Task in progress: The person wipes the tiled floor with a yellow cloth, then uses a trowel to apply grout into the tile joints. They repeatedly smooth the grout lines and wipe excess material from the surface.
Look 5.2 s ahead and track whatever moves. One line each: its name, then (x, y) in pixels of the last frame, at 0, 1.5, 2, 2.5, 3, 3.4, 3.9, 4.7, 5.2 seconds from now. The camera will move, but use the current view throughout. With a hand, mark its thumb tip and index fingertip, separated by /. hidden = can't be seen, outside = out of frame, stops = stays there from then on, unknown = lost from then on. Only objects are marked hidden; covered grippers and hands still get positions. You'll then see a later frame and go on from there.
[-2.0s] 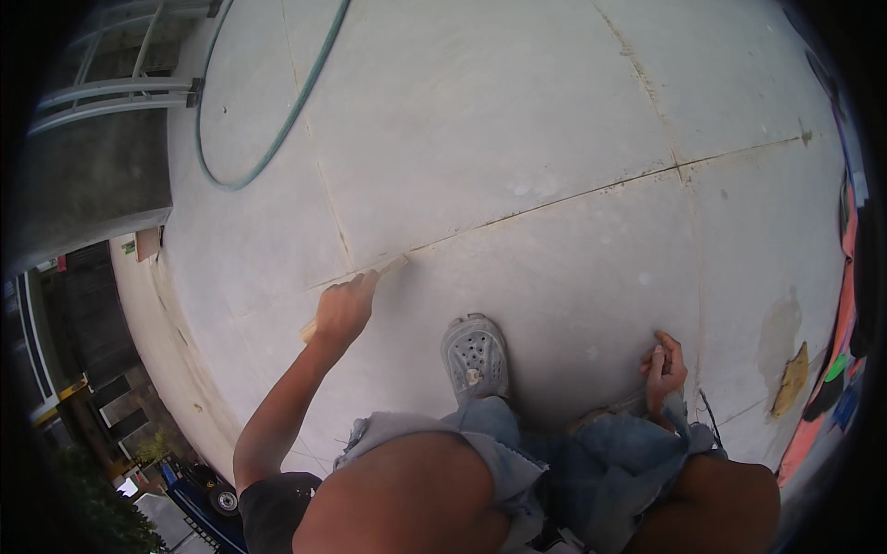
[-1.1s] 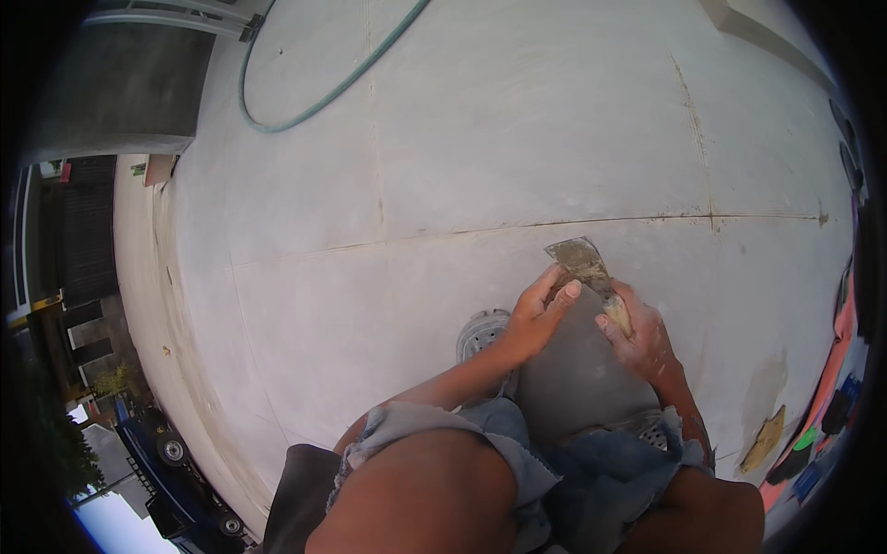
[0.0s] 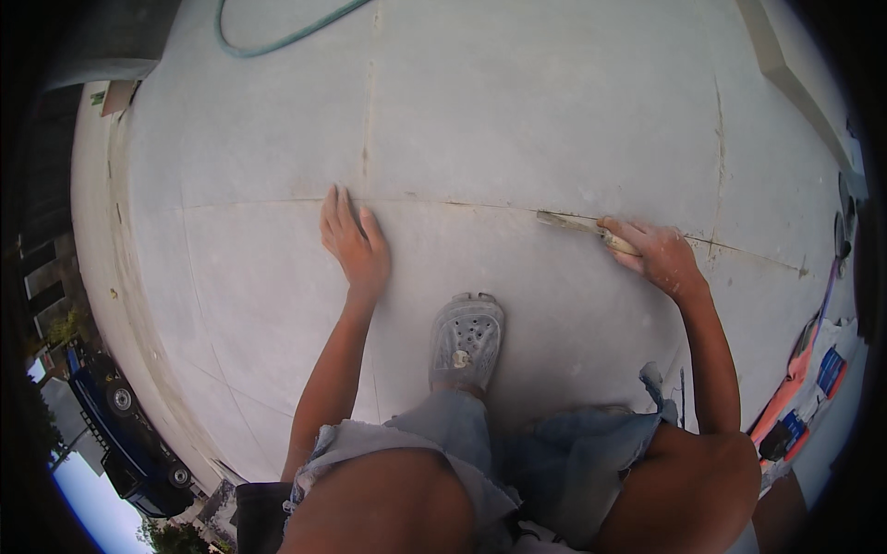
putty knife with wooden handle: (599, 231) (609, 227) (667, 238) (577, 244) (431, 198) (454, 202) (689, 241) (362, 268) (361, 258)
left hand: (363, 211)/(340, 189) (359, 205)/(338, 184) (366, 210)/(346, 189) (369, 214)/(343, 188) (372, 216)/(347, 189) (371, 225)/(347, 203) (398, 250)/(375, 219) (364, 249)/(380, 266) (364, 242)/(367, 263)
right hand: (614, 249)/(603, 218) (628, 246)/(617, 216) (685, 260)/(674, 222) (586, 266)/(587, 234) (432, 216)/(440, 196) (457, 214)/(455, 197) (689, 257)/(698, 243) (486, 254)/(484, 238) (499, 237)/(492, 224)

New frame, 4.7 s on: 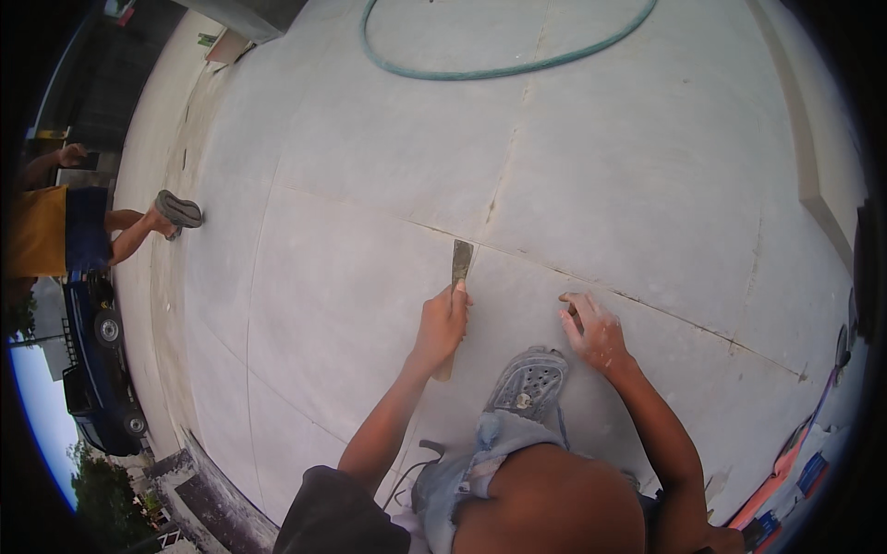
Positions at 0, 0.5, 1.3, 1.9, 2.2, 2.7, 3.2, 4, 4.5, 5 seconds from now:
putty knife with wooden handle: (452, 302) (450, 293) (403, 429) (452, 292) (420, 371) (441, 301) (476, 296) (477, 278) (475, 266) (473, 275)
left hand: (462, 286)/(466, 306) (459, 280)/(451, 300) (407, 422)/(405, 425) (462, 279)/(456, 291) (429, 360)/(426, 368) (450, 290)/(445, 313) (479, 290)/(478, 282) (466, 316)/(458, 291) (423, 287)/(453, 276) (425, 286)/(453, 278)
right hand: (563, 318)/(565, 305) (574, 307)/(572, 295) (578, 305)/(577, 291) (580, 303)/(578, 291) (580, 305)/(579, 293) (576, 306)/(576, 292) (559, 304)/(561, 289) (465, 289)/(485, 273) (459, 281)/(485, 265) (458, 284)/(487, 265)

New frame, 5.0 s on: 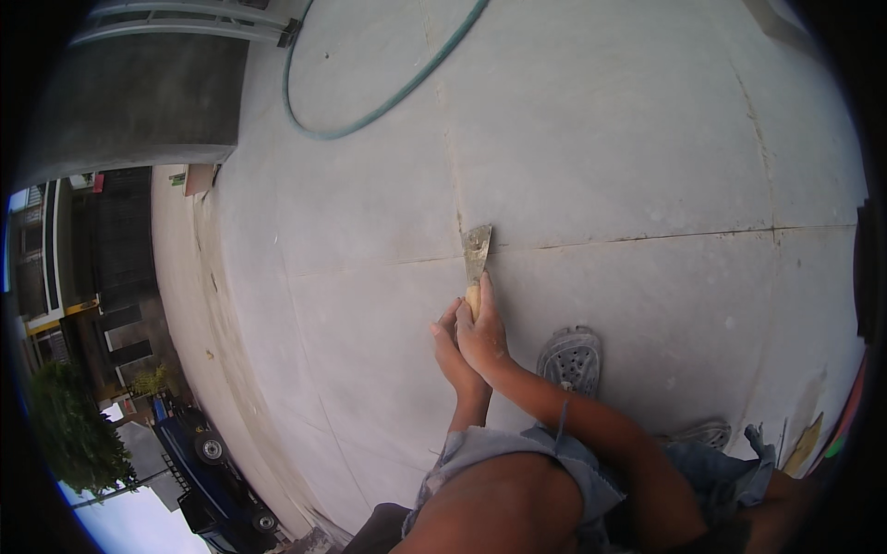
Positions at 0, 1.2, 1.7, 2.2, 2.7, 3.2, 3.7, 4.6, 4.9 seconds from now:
putty knife with wooden handle: (474, 284) (472, 267) (456, 222) (469, 287) (468, 288) (468, 247) (495, 288) (467, 225) (457, 204)
left hand: (427, 316)/(457, 295) (429, 299)/(456, 279) (418, 260)/(445, 238) (452, 340)/(453, 315) (435, 332)/(424, 316) (443, 333)/(422, 318) (447, 331)/(427, 316) (442, 334)/(423, 319) (426, 313)/(409, 303)
right hand: (462, 299)/(486, 268) (460, 284)/(487, 249) (447, 244)/(476, 207) (460, 317)/(481, 273) (462, 315)/(484, 268) (465, 280)/(485, 236) (485, 317)/(505, 274) (454, 247)/(473, 208) (446, 220)/(472, 193)

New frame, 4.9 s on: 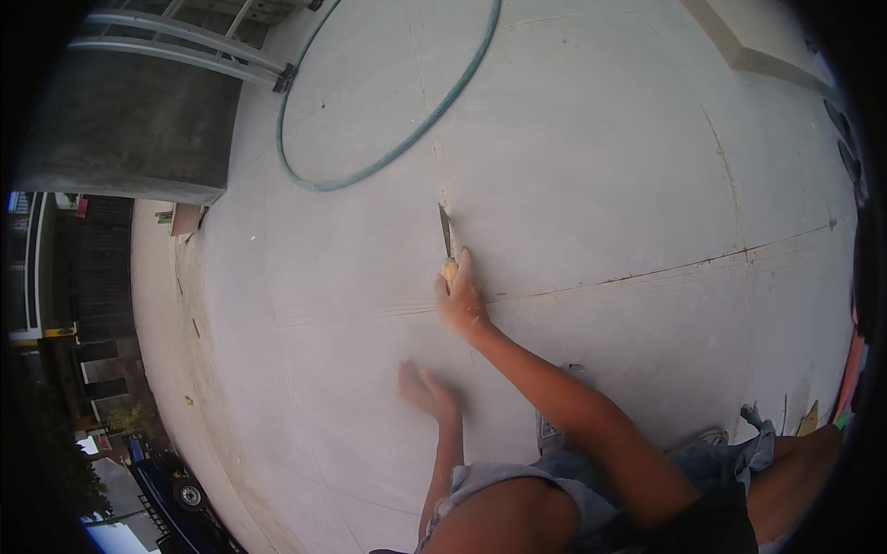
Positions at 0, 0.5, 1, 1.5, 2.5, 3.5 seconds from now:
putty knife with wooden handle: (450, 259) (433, 264) (443, 306) (450, 345) (439, 263) (432, 261)
left hand: (422, 363)/(404, 354) (438, 236)/(429, 254) (448, 285)/(439, 293) (459, 332)/(449, 338) (434, 236)/(439, 254) (438, 234)/(432, 251)
right hand: (441, 274)/(464, 248) (414, 292)/(430, 275) (432, 333)/(453, 319) (443, 378)/(460, 355) (428, 303)/(443, 295) (427, 295)/(435, 295)

